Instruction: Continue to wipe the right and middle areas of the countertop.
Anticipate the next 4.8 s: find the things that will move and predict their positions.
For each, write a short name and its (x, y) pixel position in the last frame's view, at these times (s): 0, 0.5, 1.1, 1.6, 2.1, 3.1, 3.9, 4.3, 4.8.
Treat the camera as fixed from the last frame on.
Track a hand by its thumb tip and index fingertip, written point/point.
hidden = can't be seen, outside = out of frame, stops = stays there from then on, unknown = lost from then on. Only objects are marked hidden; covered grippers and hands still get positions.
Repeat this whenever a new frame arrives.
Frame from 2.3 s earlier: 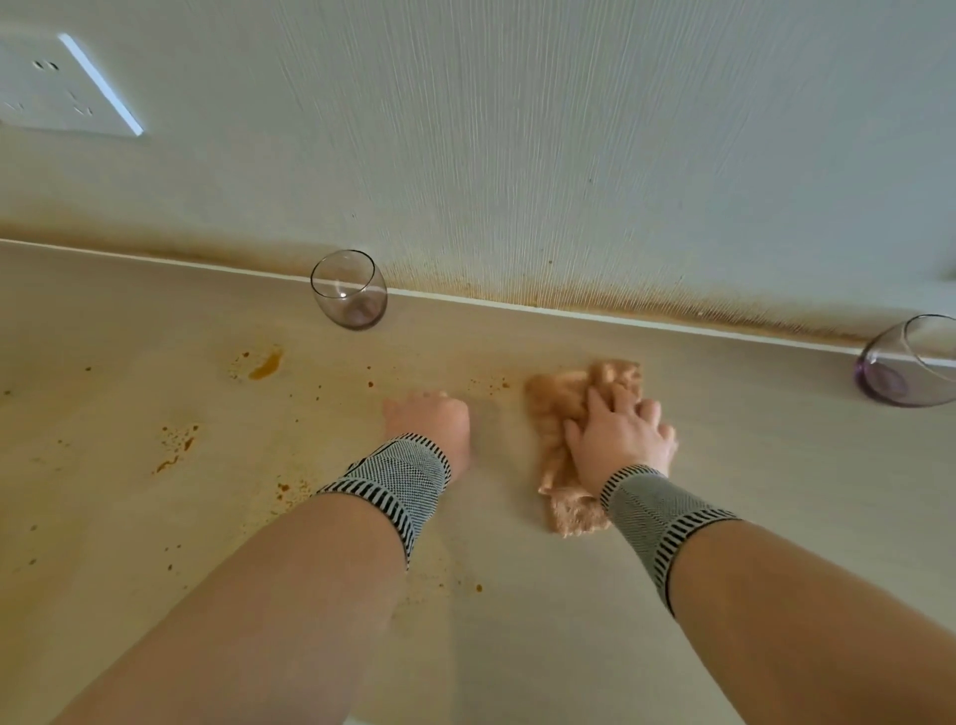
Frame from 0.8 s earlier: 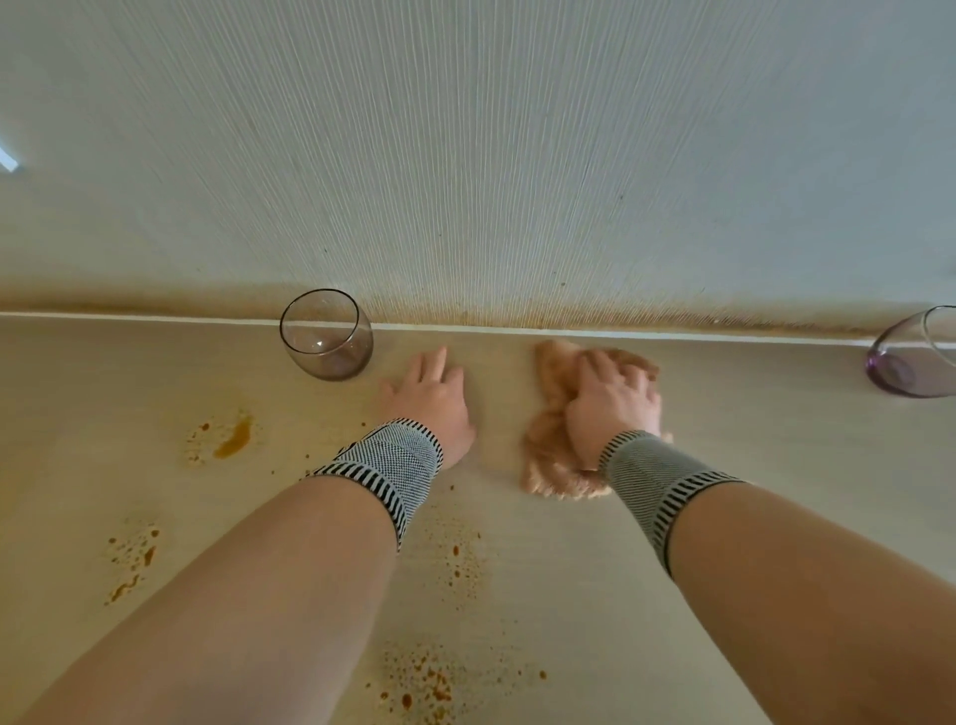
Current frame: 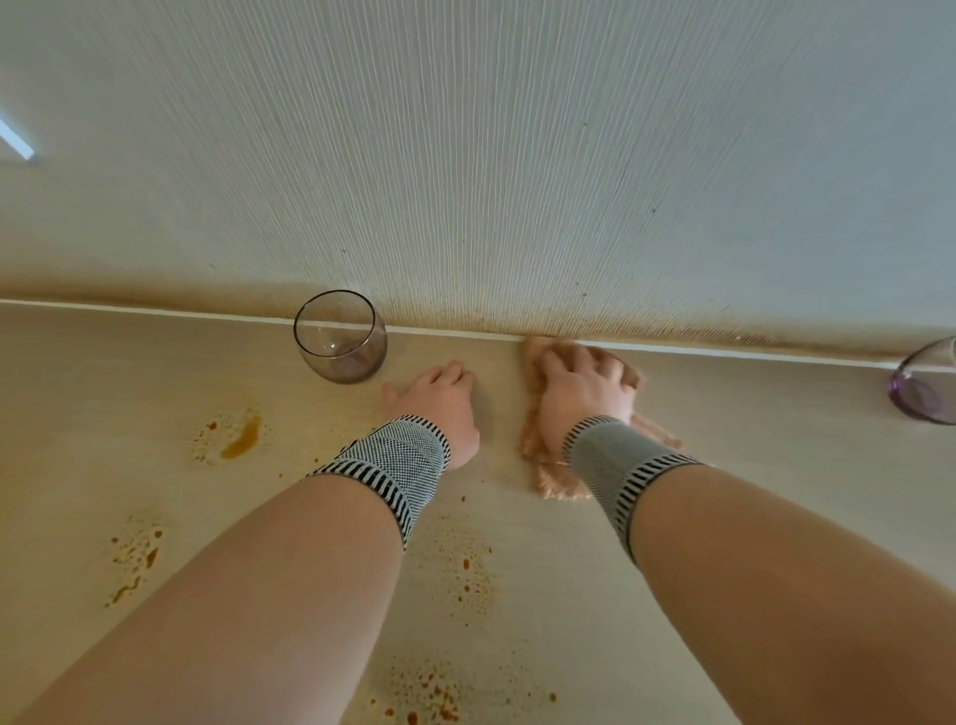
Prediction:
orange-brown cleaning cloth: (575, 416) (607, 424) (574, 429) (583, 437) (614, 456) (612, 488) (652, 500) (671, 513) (662, 522)
left hand: (473, 420)/(468, 363) (467, 426)/(468, 367) (461, 428)/(466, 364) (458, 426)/(465, 362) (456, 432)/(469, 369) (473, 484)/(470, 416) (579, 447)/(574, 402) (610, 445)/(607, 426) (568, 486)/(584, 474)
right hand: (542, 412)/(545, 356) (580, 413)/(581, 369) (535, 410)/(548, 359) (560, 425)/(562, 379) (577, 448)/(596, 391) (557, 496)/(574, 417) (682, 458)/(706, 460) (699, 462)/(704, 460) (701, 510)/(721, 540)

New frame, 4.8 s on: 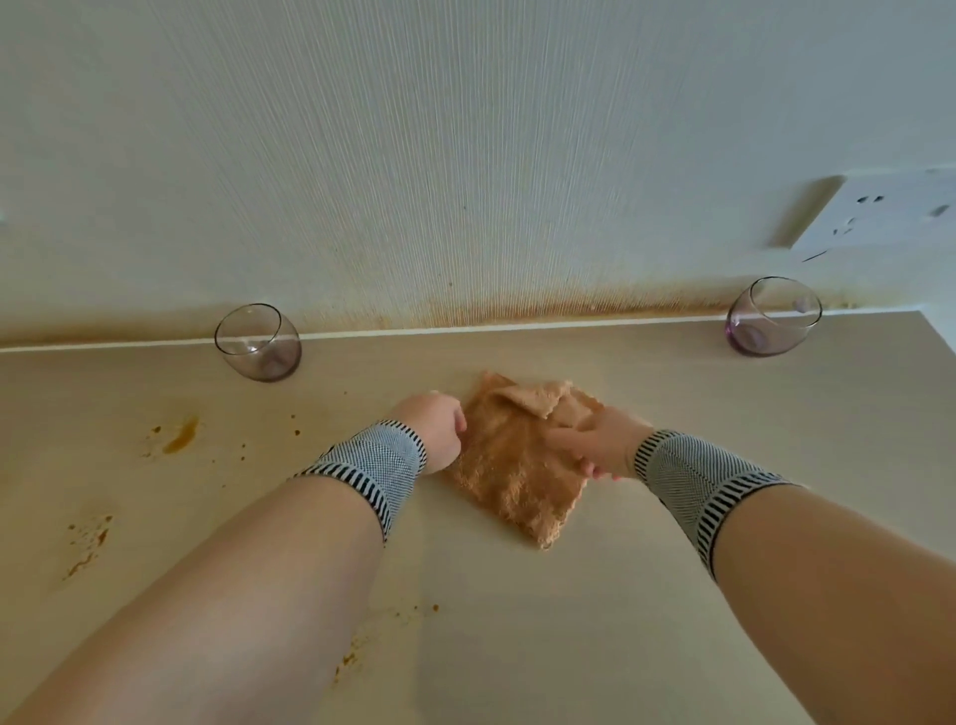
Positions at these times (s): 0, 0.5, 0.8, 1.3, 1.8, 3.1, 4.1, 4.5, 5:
orange-brown cleaning cloth: (523, 456) (539, 438) (579, 430) (597, 431) (569, 430) (449, 394) (383, 414) (386, 416) (415, 409)
left hand: (444, 436)/(463, 428) (433, 452)/(427, 409) (423, 459)/(426, 405) (408, 468)/(428, 410) (419, 469)/(429, 409) (375, 409)/(374, 369) (310, 420)/(304, 382) (312, 419)/(305, 381) (377, 408)/(387, 366)
right hand: (548, 440)/(571, 464) (506, 438)/(523, 397) (562, 385)/(591, 372) (542, 426)/(566, 388) (520, 428)/(538, 389) (408, 382)/(420, 349) (363, 394)/(342, 381) (356, 402)/(338, 387) (399, 406)/(412, 357)

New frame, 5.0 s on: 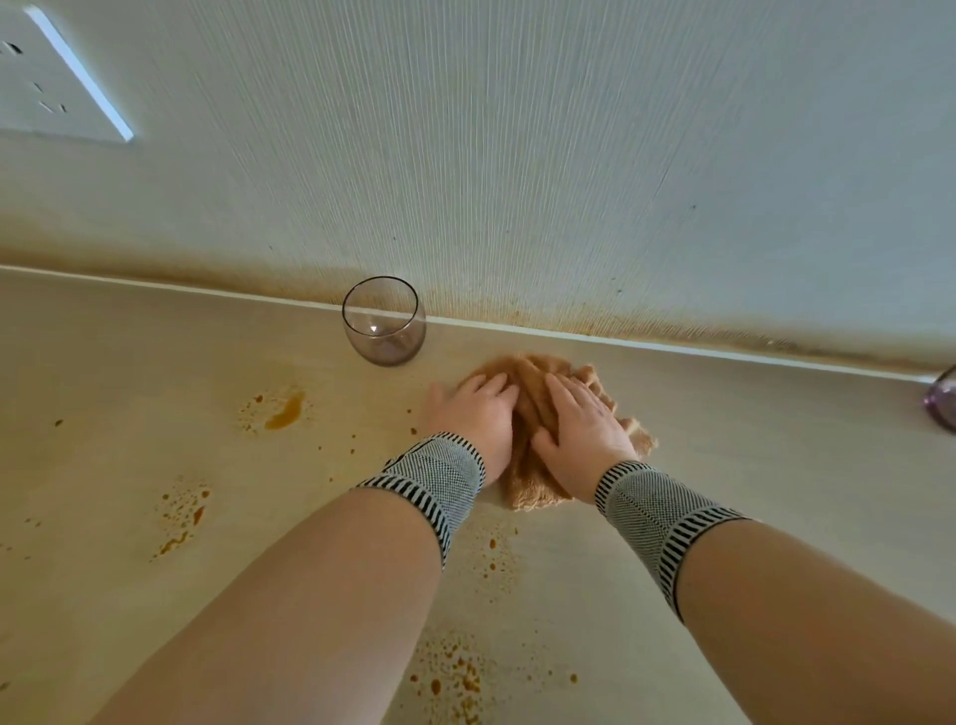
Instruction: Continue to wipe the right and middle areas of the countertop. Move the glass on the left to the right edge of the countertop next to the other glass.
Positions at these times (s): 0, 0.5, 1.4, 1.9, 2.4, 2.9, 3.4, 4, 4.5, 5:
orange-brown cleaning cloth: (550, 428) (539, 421) (537, 387) (675, 406) (718, 427) (538, 429) stops
purple-tinted stemless glass: (384, 320) (384, 320) (384, 320) (384, 320) (384, 320) (384, 320) (384, 320) (481, 326) (794, 378) (895, 387)
left hand: (507, 419)/(518, 371) (456, 395)/(465, 383) (501, 386)/(499, 334) (641, 399)/(632, 353) (671, 424)/(668, 374) (500, 430)/(496, 377) (331, 358)/(333, 337) (431, 370)/(440, 333) (718, 421)/(730, 367) (814, 429)/(824, 372)
right hand: (534, 422)/(550, 366) (496, 417)/(494, 371) (509, 392)/(518, 339) (660, 403)/(656, 356) (697, 425)/(704, 373) (514, 429)/(523, 378) (442, 357)/(448, 323) (505, 369)/(504, 332) (819, 424)/(816, 390) (915, 436)/(911, 404)

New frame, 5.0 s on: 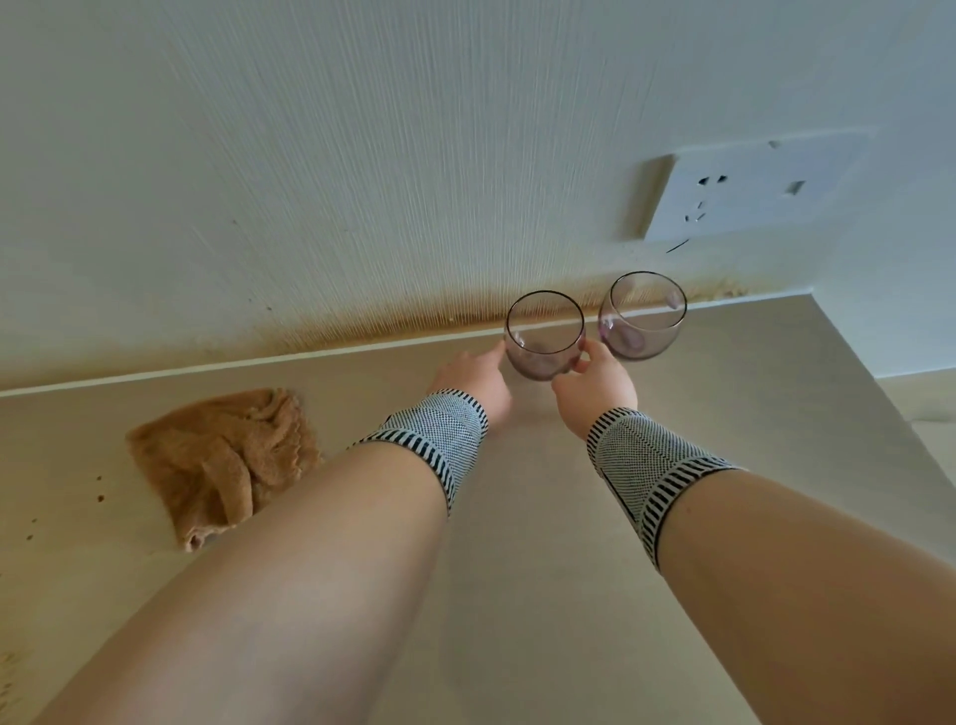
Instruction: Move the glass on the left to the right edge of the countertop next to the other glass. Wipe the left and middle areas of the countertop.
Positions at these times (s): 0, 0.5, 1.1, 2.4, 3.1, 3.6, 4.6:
orange-brown cleaning cloth: (224, 460) (224, 460) (244, 460) (270, 492) (307, 528) (315, 569) (339, 562)
purple-tinted stemless glass: (544, 335) (560, 327) stops
left hand: (488, 391)/(501, 334) (500, 388)/(512, 320) (265, 426)/(268, 389) (214, 498)/(242, 444) (207, 551)/(231, 504) (219, 590)/(232, 544) (199, 624)/(240, 536)
right hand: (563, 375)/(572, 345) (575, 383)/(583, 344) (430, 405)/(429, 399) (200, 529)/(237, 452) (233, 579)/(241, 498) (258, 618)/(255, 528) (310, 581)/(289, 510)

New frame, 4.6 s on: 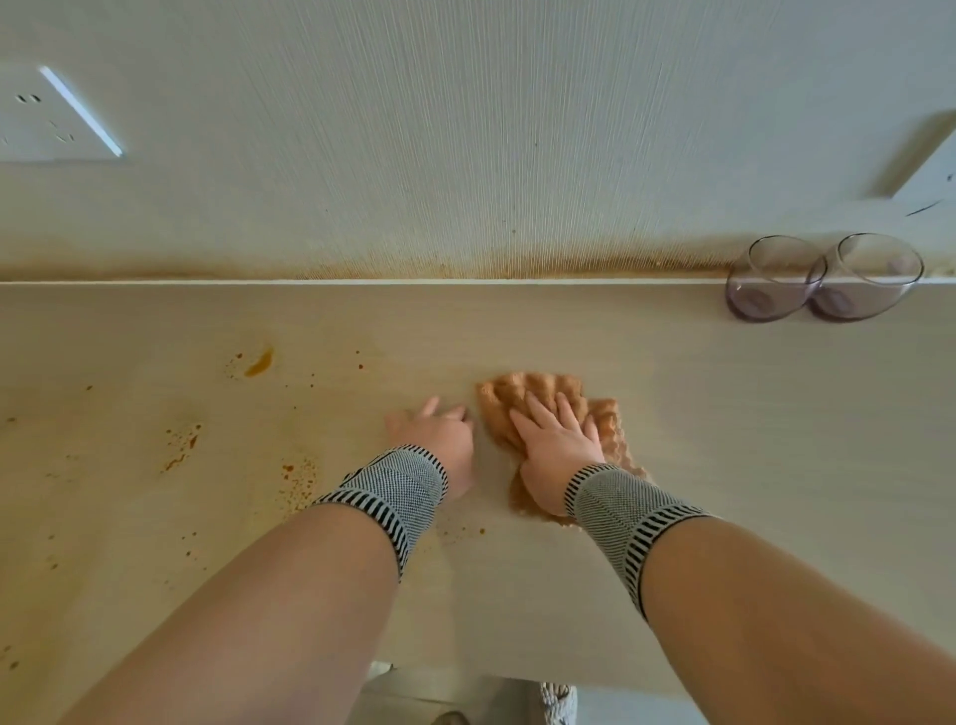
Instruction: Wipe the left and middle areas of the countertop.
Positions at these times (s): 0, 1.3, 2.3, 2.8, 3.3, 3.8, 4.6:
orange-brown cleaning cloth: (556, 445) (506, 470) (533, 511) (569, 524) (584, 534) (527, 543) (540, 585)
left hand: (450, 466)/(470, 413) (370, 489)/(386, 432) (367, 538)/(380, 465) (366, 544)/(382, 468) (365, 547)/(380, 467) (351, 546)/(354, 475) (334, 576)/(340, 504)
right hand: (537, 452)/(515, 397) (462, 479)/(473, 420) (497, 512)/(508, 451) (510, 504)/(562, 458) (530, 512)/(582, 472) (463, 524)/(522, 482) (469, 570)/(543, 527)

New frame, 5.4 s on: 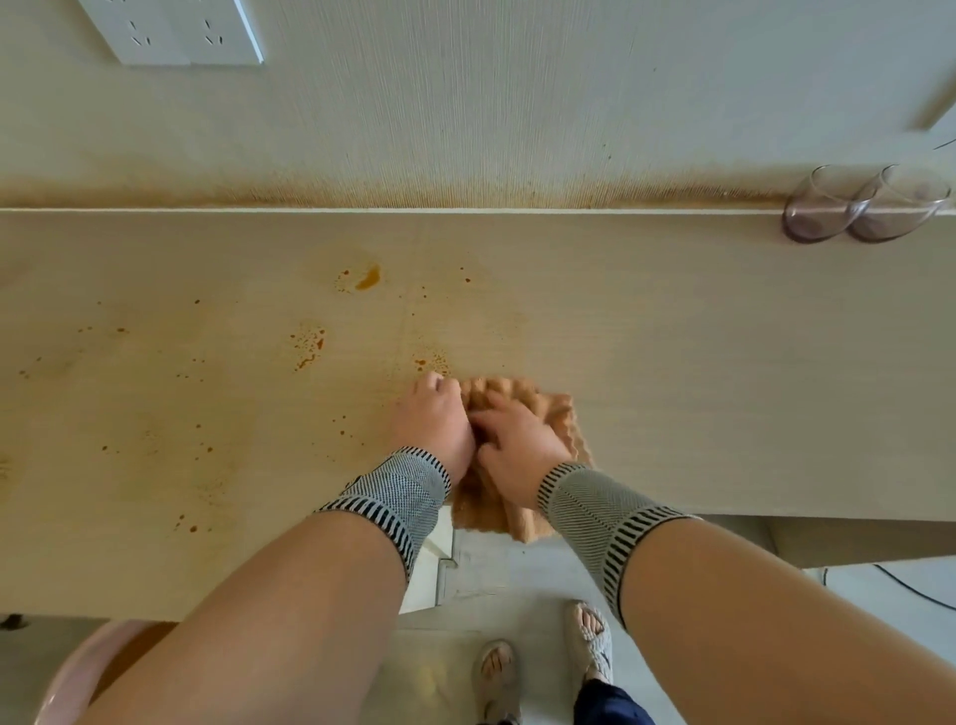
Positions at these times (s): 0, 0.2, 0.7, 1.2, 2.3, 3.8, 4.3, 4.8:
orange-brown cleaning cloth: (515, 456) (524, 457) (533, 451) (528, 448) (477, 407) (492, 355) (473, 332) (492, 321)
left hand: (455, 413)/(458, 397) (553, 471)/(540, 427) (569, 475)/(566, 415) (566, 469)/(548, 407) (517, 409)/(477, 367) (539, 355)/(499, 317) (517, 335)/(486, 297) (536, 333)/(520, 290)
right hand: (488, 438)/(469, 403) (594, 412)/(594, 380) (633, 428)/(607, 390) (637, 418)/(612, 389) (636, 410)/(614, 370) (614, 350)/(597, 326) (571, 326)/(579, 296) (576, 303)/(575, 282)

